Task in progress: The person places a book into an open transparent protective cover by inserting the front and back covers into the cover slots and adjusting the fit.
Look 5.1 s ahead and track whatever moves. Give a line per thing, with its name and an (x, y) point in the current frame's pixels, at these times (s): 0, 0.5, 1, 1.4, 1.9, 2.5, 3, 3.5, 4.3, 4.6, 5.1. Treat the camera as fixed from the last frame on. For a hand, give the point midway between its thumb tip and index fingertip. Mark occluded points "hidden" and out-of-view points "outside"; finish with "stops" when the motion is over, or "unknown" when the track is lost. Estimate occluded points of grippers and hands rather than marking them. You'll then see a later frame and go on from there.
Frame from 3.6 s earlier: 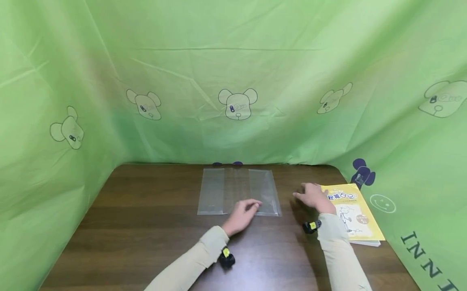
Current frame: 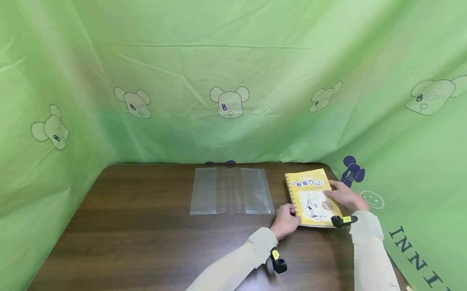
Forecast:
yellow paperback book: (313, 198) (289, 189) (266, 184) (258, 184) (251, 186) (250, 188) (250, 189) (250, 189) (250, 188) (249, 187) (247, 189)
left hand: (304, 218) (277, 206) (254, 198) (246, 198) (240, 201) (239, 203) (241, 205) (240, 201) (229, 188) (220, 187) (219, 193)
right hand: (331, 188) (307, 179) (284, 174) (275, 173) (265, 179) (265, 182) (265, 183) (265, 184) (267, 178) (261, 167) (239, 169)

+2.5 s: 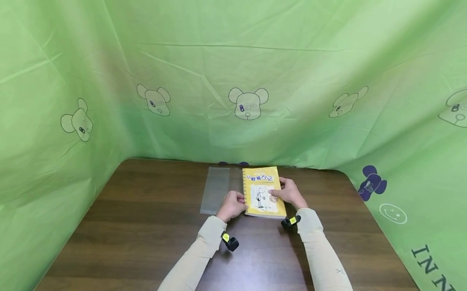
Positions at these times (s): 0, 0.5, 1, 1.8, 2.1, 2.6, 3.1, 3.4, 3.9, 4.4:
left hand: (251, 205) (253, 208) (252, 204) (242, 190) (233, 188) (231, 194) stops
right hand: (279, 186) (279, 187) (278, 188) (280, 182) (276, 171) (253, 171) (239, 181) (237, 185) (236, 189) (237, 191)

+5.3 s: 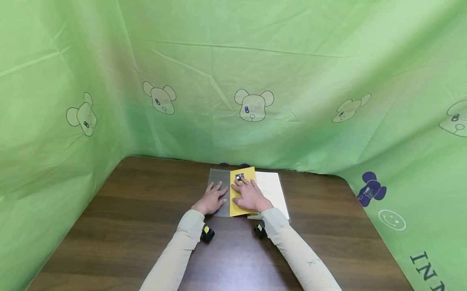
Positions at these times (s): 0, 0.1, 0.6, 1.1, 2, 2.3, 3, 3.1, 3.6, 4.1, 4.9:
yellow paperback book: (258, 194) (257, 194) (257, 194) (255, 193) (253, 193) (253, 193) (252, 193) (253, 193) (248, 193) stops

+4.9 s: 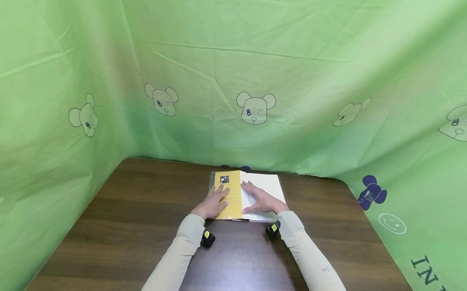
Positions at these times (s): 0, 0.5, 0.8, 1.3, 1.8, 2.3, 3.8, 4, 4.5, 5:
yellow paperback book: (247, 196) (244, 197) (243, 197) (244, 197) (244, 197) (245, 197) (246, 195) (246, 195) (242, 194) (234, 191)
right hand: (246, 199) (243, 200) (242, 200) (274, 192) (278, 198) (282, 200) (280, 185) (279, 182) (260, 181) (249, 184)

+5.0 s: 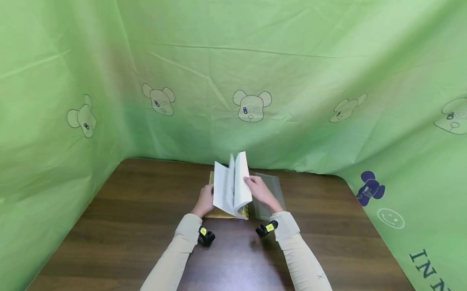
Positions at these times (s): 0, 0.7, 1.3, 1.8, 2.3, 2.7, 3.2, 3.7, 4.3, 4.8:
left hand: (227, 190) (216, 173) (216, 171) (214, 172) (216, 174) (219, 180) (242, 180) (248, 177) (253, 181) (259, 190)
right hand: (247, 182) (247, 182) (248, 181) (248, 181) (252, 183) (254, 184) (255, 181) (258, 181) (265, 198) (272, 207)

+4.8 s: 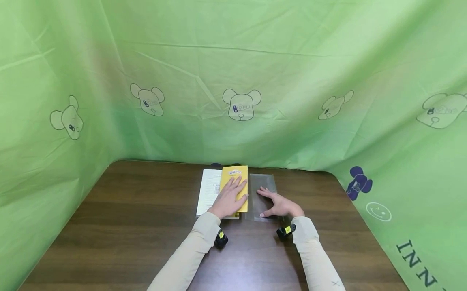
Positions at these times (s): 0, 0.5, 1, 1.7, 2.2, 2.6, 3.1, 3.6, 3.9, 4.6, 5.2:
left hand: (251, 188) (249, 196) (248, 198) unknown

